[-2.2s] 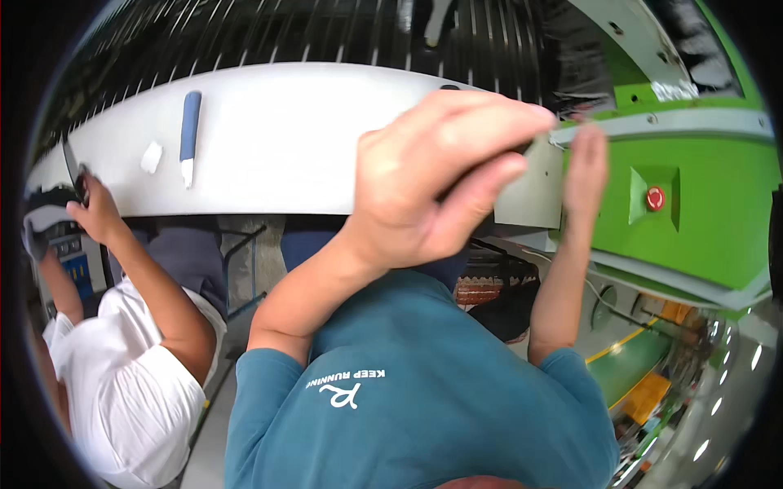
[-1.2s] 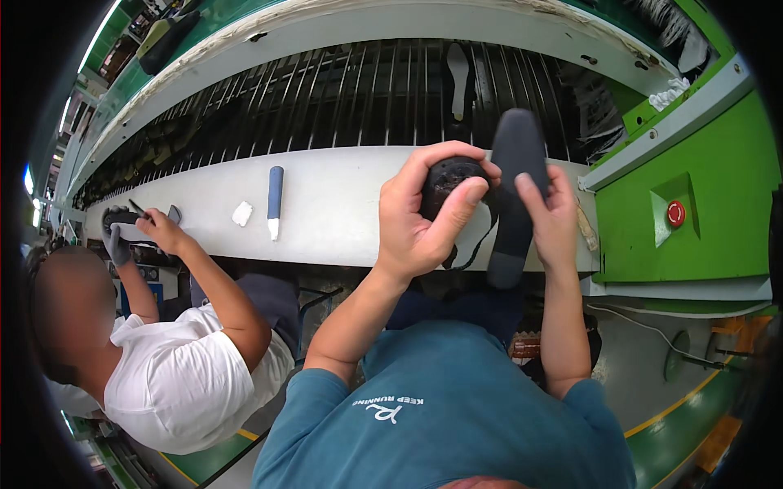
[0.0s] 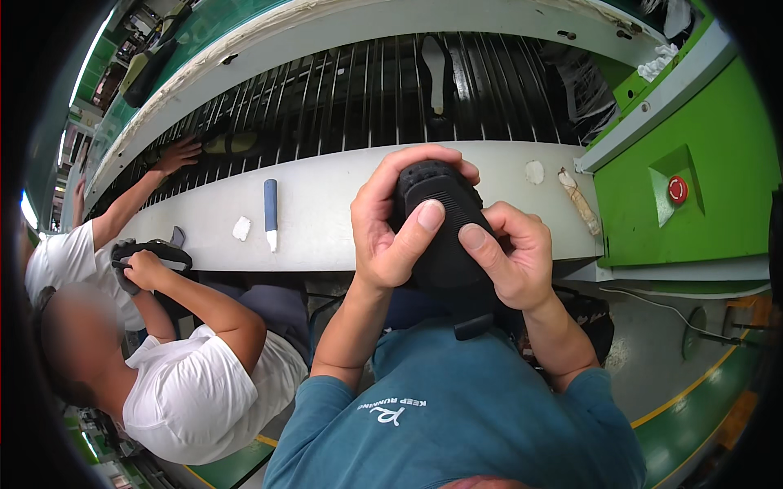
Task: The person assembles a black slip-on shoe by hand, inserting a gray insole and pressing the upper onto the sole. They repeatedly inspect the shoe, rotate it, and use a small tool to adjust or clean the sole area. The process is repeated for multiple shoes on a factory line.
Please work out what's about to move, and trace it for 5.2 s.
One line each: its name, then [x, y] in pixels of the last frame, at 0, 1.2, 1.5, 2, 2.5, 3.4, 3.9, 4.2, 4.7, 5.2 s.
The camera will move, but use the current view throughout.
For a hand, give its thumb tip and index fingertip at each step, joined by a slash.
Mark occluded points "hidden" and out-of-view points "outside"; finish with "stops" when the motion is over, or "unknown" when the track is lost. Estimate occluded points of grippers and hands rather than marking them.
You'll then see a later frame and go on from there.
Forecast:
black dotted shoe upper on green last: hidden [427, 194] [424, 195] [426, 200] [430, 218] [431, 184] [442, 185] [449, 187] [436, 190] [392, 227]
black rubber outsole: [453, 244] [452, 249] [448, 251] [442, 253] [445, 271] [451, 192] [453, 182] [461, 182] [448, 200] [402, 255]
right hand: [462, 233]/[466, 245] [463, 236]/[467, 248] [461, 238]/[468, 247] [458, 247]/[467, 256] [459, 260]/[471, 267] [433, 151]/[460, 157] [444, 130]/[472, 141] [452, 127]/[478, 136] [426, 211]/[458, 184] [410, 254]/[439, 238]

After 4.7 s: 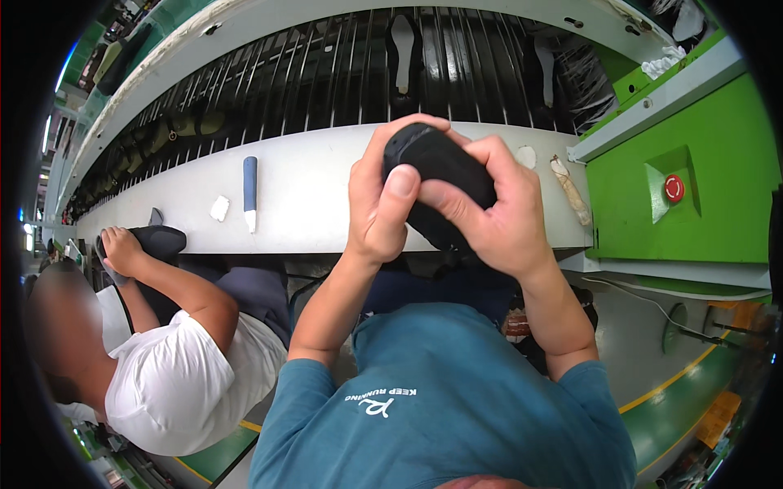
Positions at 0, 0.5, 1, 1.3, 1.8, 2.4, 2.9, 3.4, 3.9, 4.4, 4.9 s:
black dotted shoe upper on green last: [428, 171] [379, 210] [369, 228] [368, 240] [424, 252] [437, 265] [451, 262] [440, 239] [388, 196] [418, 175] [382, 168]
black rubber outsole: [447, 183] [387, 242] [375, 255] [377, 268] [441, 274] [450, 280] [447, 270] [444, 259] [391, 210] [432, 210] [440, 185]
left hand: [413, 168]/[436, 125] [344, 223]/[380, 184] [350, 245]/[365, 209] [358, 251]/[371, 220] [449, 296]/[454, 216] [468, 312]/[471, 240] [485, 319]/[485, 231] [478, 300]/[472, 215] [326, 175]/[356, 156] [340, 247]/[349, 232] [414, 155]/[354, 107]
right hand: [416, 194]/[451, 166] [397, 240]/[429, 223] [383, 248]/[422, 236] [386, 263]/[440, 249] [436, 296]/[426, 185] [437, 314]/[413, 218] [449, 318]/[428, 210] [459, 285]/[417, 189] [433, 250]/[444, 204] [473, 198]/[488, 167] [431, 215]/[463, 168]

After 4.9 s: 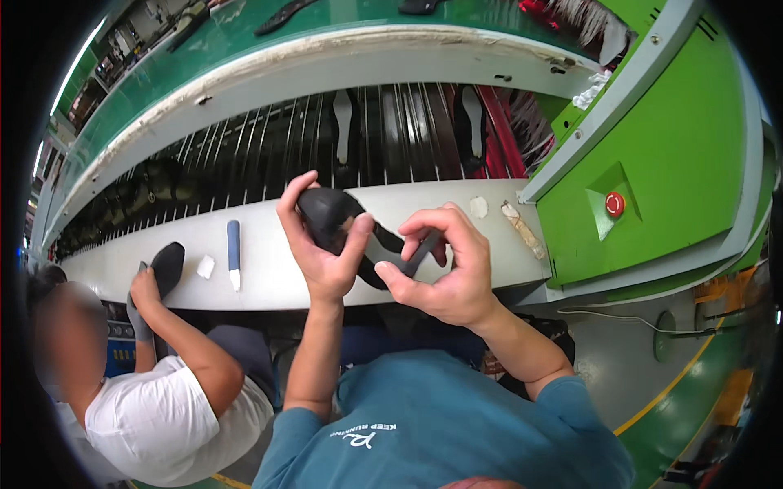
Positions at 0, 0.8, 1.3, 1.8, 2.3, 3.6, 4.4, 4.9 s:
black dotted shoe upper on green last: [340, 230] [326, 206] [316, 203] [319, 205] [322, 204] [325, 228] [357, 274] [358, 281]
black rubber outsole: [389, 241] [369, 227] [343, 219] [348, 219] [349, 221] [358, 262] [368, 292] [363, 299]
left hand: [367, 217]/[313, 177] [343, 197]/[304, 159] [264, 186]/[304, 154] [274, 182]/[311, 155] [277, 181]/[317, 155] [333, 233]/[310, 184] [336, 300]/[316, 267] [345, 304]/[316, 278]
right hand: [382, 268]/[405, 224] [355, 264]/[387, 195] [323, 232]/[346, 183] [333, 234]/[354, 183] [335, 236]/[355, 188] [353, 233]/[357, 217] [364, 292]/[366, 276] [362, 301]/[372, 277]

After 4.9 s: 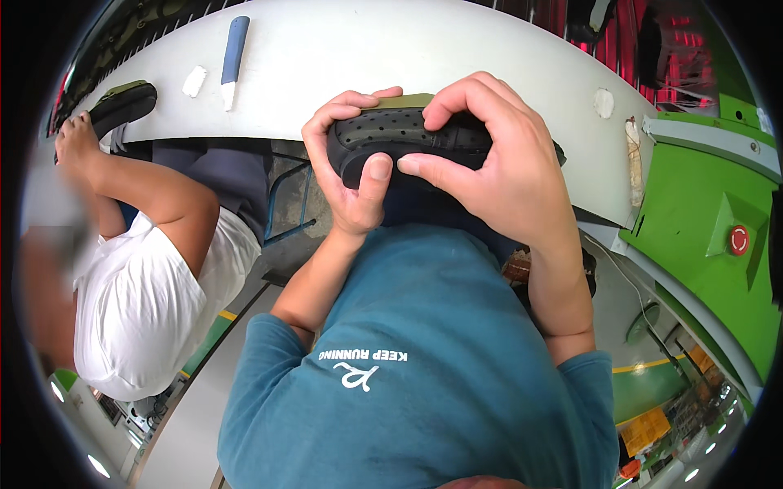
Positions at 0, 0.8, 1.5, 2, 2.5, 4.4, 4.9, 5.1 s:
black dotted shoe upper on green last: [422, 128] [427, 112] [432, 111] [445, 86] [495, 84] [484, 77] stops
black rubber outsole: [422, 159] [432, 157] [440, 157] [451, 130] [497, 113] [478, 108] stops
left hand: [390, 160]/[351, 105] [400, 129]/[352, 85] [399, 129]/[352, 85] [412, 88]/[347, 39] [438, 130]/[434, 71] [417, 95]/[423, 60] [439, 91]/[429, 70] [446, 87]/[429, 66]
right hand: [420, 161]/[449, 130] [470, 157]/[499, 143] [498, 140]/[506, 104] [523, 119]/[520, 96] [539, 123]/[579, 100] [541, 101]/[555, 97] [523, 105]/[552, 94] [516, 107]/[547, 90]

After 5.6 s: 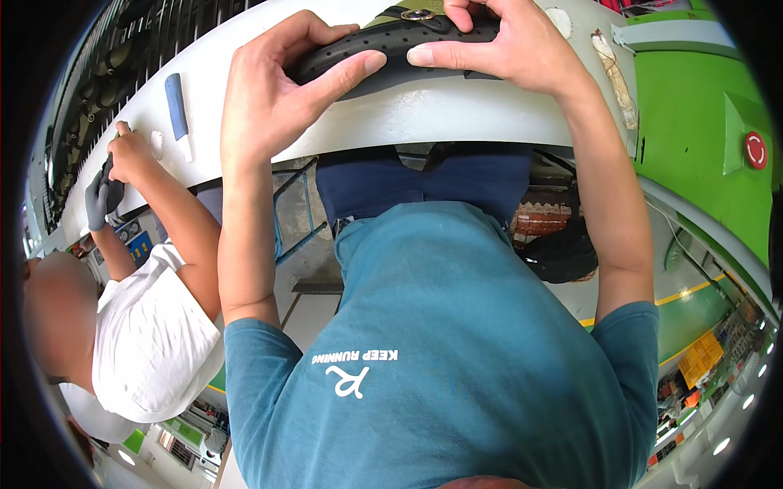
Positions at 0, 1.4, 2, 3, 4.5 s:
black dotted shoe upper on green last: [394, 39] [372, 31] [354, 53] [365, 35] hidden
black rubber outsole: [404, 73] [382, 61] [368, 84] [382, 70] hidden
left hand: [370, 60]/[343, 50] [362, 108]/[325, 29] [348, 102]/[318, 27] [353, 103]/[307, 31] unknown
right hand: [424, 59]/[483, 23] [438, 61]/outside [394, 79]/[411, 2] [412, 29]/outside unknown

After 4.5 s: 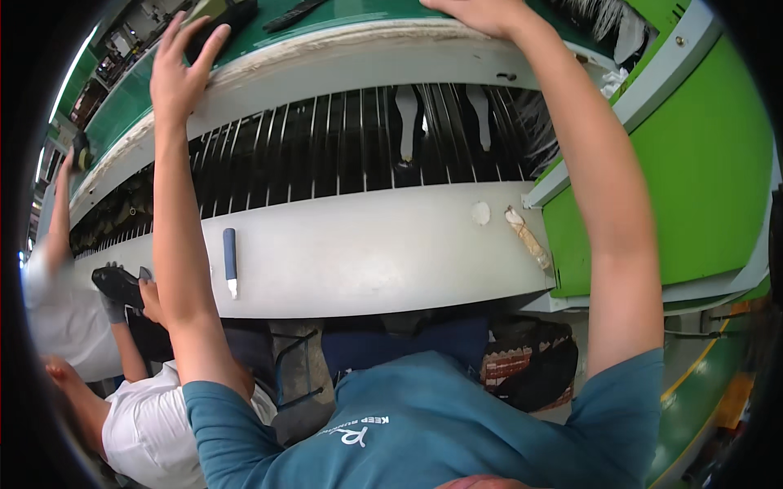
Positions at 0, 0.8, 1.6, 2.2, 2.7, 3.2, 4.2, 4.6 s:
black dotted shoe upper on green last: [478, 119] [481, 118] [385, 226] [381, 235] [378, 242] [377, 231] [359, 267] [354, 268]
black rubber outsole: hidden hidden outside [248, 320] [416, 285] [446, 274] [431, 250] [414, 269]
left hand: [223, 32]/[204, 17] [493, 156]/[498, 146] [414, 274]/[426, 255] [189, 254]/[369, 231] [425, 186]/[406, 154] [394, 214]/[383, 181] [366, 247]/[379, 208] [366, 249]/[378, 211]
right hand: outside outside outside [405, 329]/[387, 287] [460, 287]/[454, 263] [464, 284]/[458, 263] [447, 252]/[452, 223] [514, 231]/[530, 209]

